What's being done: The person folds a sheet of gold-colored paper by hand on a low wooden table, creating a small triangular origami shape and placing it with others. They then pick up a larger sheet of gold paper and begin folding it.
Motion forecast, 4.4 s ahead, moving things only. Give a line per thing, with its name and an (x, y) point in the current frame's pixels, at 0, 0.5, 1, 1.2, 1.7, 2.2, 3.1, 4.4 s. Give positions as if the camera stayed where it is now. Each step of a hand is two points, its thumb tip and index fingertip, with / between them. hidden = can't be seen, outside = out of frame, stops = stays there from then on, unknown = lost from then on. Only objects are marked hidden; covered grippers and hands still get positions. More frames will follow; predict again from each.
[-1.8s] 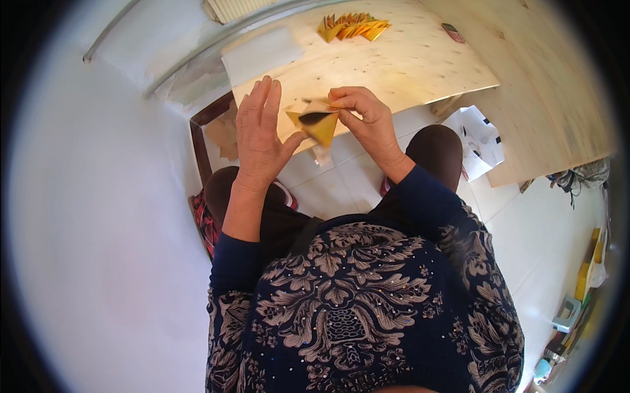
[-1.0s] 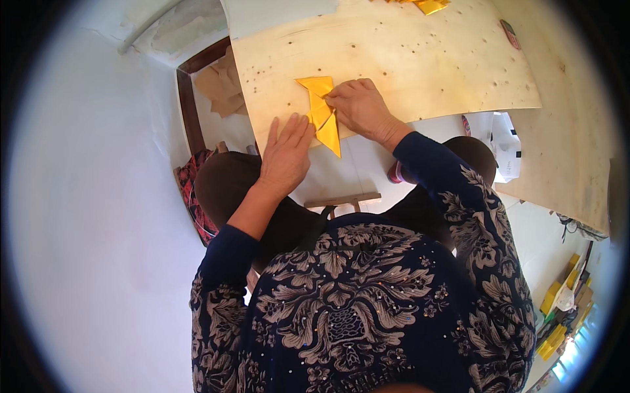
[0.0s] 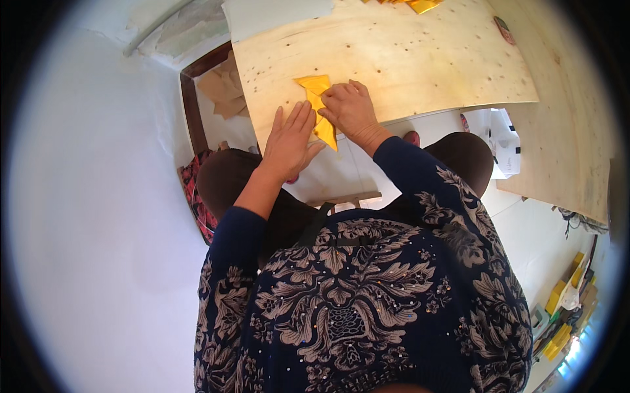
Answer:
gold origami paper: (318, 108) (317, 103) (317, 101) (315, 96) stops
left hand: (320, 145)/(314, 112) (319, 137)/(319, 117) (315, 135)/(316, 118) (310, 134)/(310, 112) (312, 121)/(310, 117) (311, 114)/(305, 112) (312, 109)/(301, 107) (316, 122)/(305, 102)
right hand: (323, 112)/(325, 101) (323, 107)/(324, 98) (333, 131)/(327, 121) (331, 127)/(328, 120) (329, 123)/(329, 116) (327, 109)/(338, 111) (325, 104)/(338, 106) (326, 110)/(337, 97)

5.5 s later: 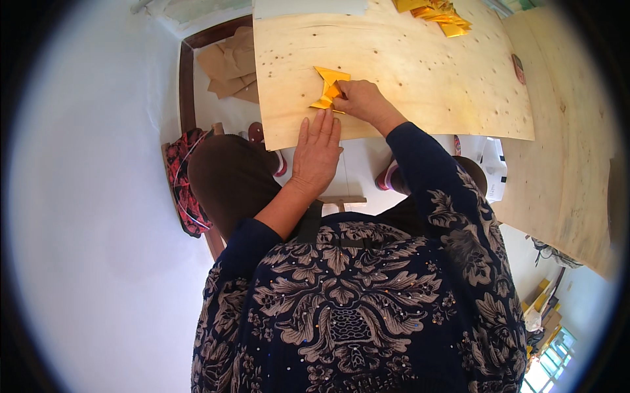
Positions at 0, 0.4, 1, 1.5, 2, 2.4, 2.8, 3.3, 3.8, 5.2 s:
gold origami paper: (330, 89) (329, 90) (330, 90) (330, 90) (332, 89) (333, 82) (332, 93) (343, 125) (408, 127) (421, 175)
left hand: (337, 149)/(335, 119) (335, 144)/(331, 115) (340, 139)/(335, 109) (342, 140)/(338, 110) (345, 143)/(336, 109) (344, 143)/(334, 107) (322, 145)/(308, 117) (333, 130)/(334, 139) (399, 144)/(392, 141) (417, 173)/(410, 159)
right hand: (333, 101)/(340, 95) (333, 102)/(339, 96) (335, 99)/(342, 97) (338, 89)/(346, 88) (339, 89)/(351, 82) (331, 111)/(332, 97) (330, 141)/(330, 112) (354, 155)/(347, 142) (412, 155)/(399, 155) (436, 213)/(425, 209)

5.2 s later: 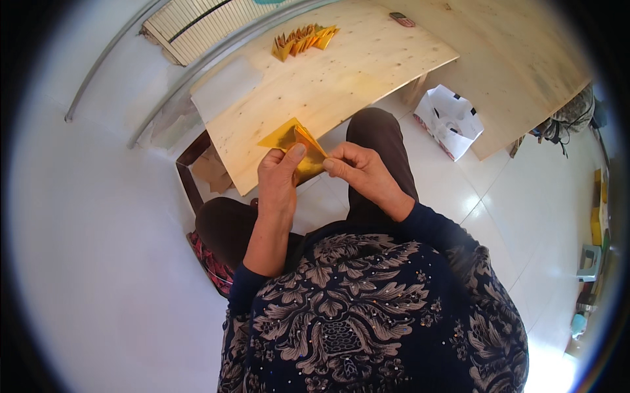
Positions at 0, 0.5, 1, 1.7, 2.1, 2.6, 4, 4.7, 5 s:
gold origami paper: (300, 145) (321, 142) (313, 163) (316, 160) (325, 151) (332, 159) (295, 150) (308, 154) (303, 163)
left hand: (299, 146)/(298, 144) (320, 141)/(319, 144) (315, 149)/(313, 139) (324, 162)/(317, 158) (324, 167)/(312, 160) (322, 172)/(321, 167) (297, 145)/(295, 134) (289, 163)/(289, 144) (290, 156)/(287, 150)
right hand: (327, 159)/(325, 165) (353, 142)/(341, 150) (328, 162)/(329, 165) (340, 141)/(336, 141) (341, 133)/(335, 142) (325, 146)/(327, 132) (316, 163)/(315, 160) (316, 155)/(318, 163) (312, 165)/(320, 169)

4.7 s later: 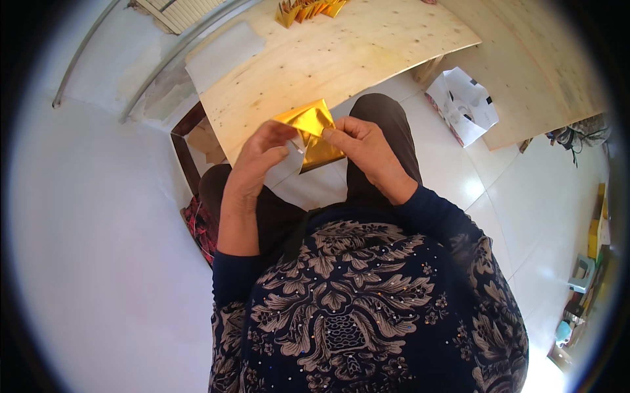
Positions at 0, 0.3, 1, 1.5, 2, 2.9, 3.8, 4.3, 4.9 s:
gold origami paper: (313, 132) (308, 142) (314, 159) (324, 145) (319, 124) (311, 127) (322, 127) (328, 133) (359, 136)
left hand: (291, 142)/(292, 120) (293, 134)/(289, 126) (306, 134)/(303, 138) (316, 135)/(318, 116) (296, 120)/(298, 116) (303, 135)/(304, 135) (315, 157)/(322, 132) (301, 118)/(306, 119) (343, 121)/(340, 121)
right hand: (323, 134)/(324, 143) (318, 145)/(326, 150) (315, 150)/(318, 145) (334, 130)/(319, 142) (335, 122)/(327, 114) (331, 117)/(324, 120) (336, 111)/(325, 120) (343, 115)/(334, 125) (375, 118)/(366, 120)

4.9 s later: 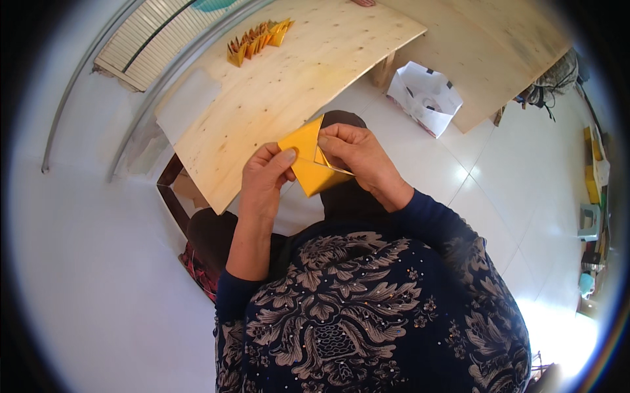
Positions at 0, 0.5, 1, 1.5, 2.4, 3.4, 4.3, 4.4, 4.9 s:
gold origami paper: (309, 159) (299, 177) (280, 176) (243, 167) (227, 157) (228, 160) (234, 157) stops
left hand: (291, 150)/(290, 150) (285, 165)/(285, 159) (278, 165)/(273, 157) (245, 162)/(243, 159) (243, 168)/(230, 157) (257, 180)/(250, 162) (255, 186)/(244, 165) (255, 186)/(244, 165) (253, 180)/(239, 161)
right hand: (318, 140)/(312, 143) (315, 99)/(317, 90) (275, 153)/(289, 151) (298, 162)/(298, 133) (256, 150)/(262, 138) (263, 177)/(250, 160) (268, 182)/(252, 167) stops

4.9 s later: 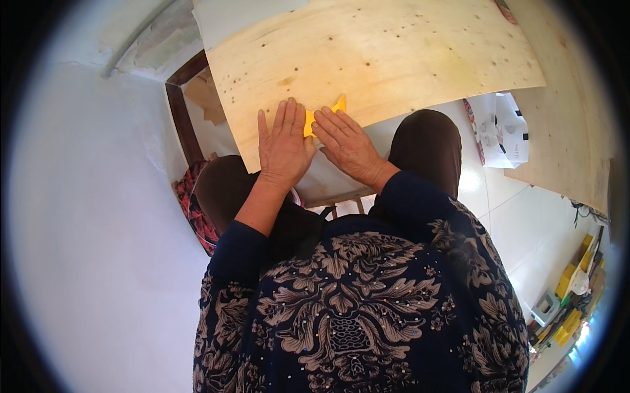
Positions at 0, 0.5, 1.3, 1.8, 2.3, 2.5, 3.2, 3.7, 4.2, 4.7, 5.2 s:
gold origami paper: (313, 120) (315, 129) (340, 165) (286, 20) outside outside outside outside stops
white-backed paper sheet: (247, 18) (247, 18) (247, 18) (247, 18) (247, 18) (247, 18) (247, 18) (247, 18) (247, 18) (247, 18) (244, 2)
left hand: (307, 137)/(298, 106) (246, 152)/(255, 138) (311, 164)/(305, 151) (278, 35)/(270, 33) outside outside outside (366, 212)/(382, 188) (265, 110)/(252, 91) (298, 5)/(271, 0) (288, 6)/outside
right hand: (326, 148)/(315, 124) (324, 135)/(323, 121) (354, 121)/(348, 119) (423, 29)/(409, 29) (413, 29)/(400, 30) (421, 32)/(407, 33) (422, 31)/(409, 35) (426, 30)/(412, 31) (405, 21)/(396, 21) (378, 22)/(368, 24) (382, 26)/(372, 28)

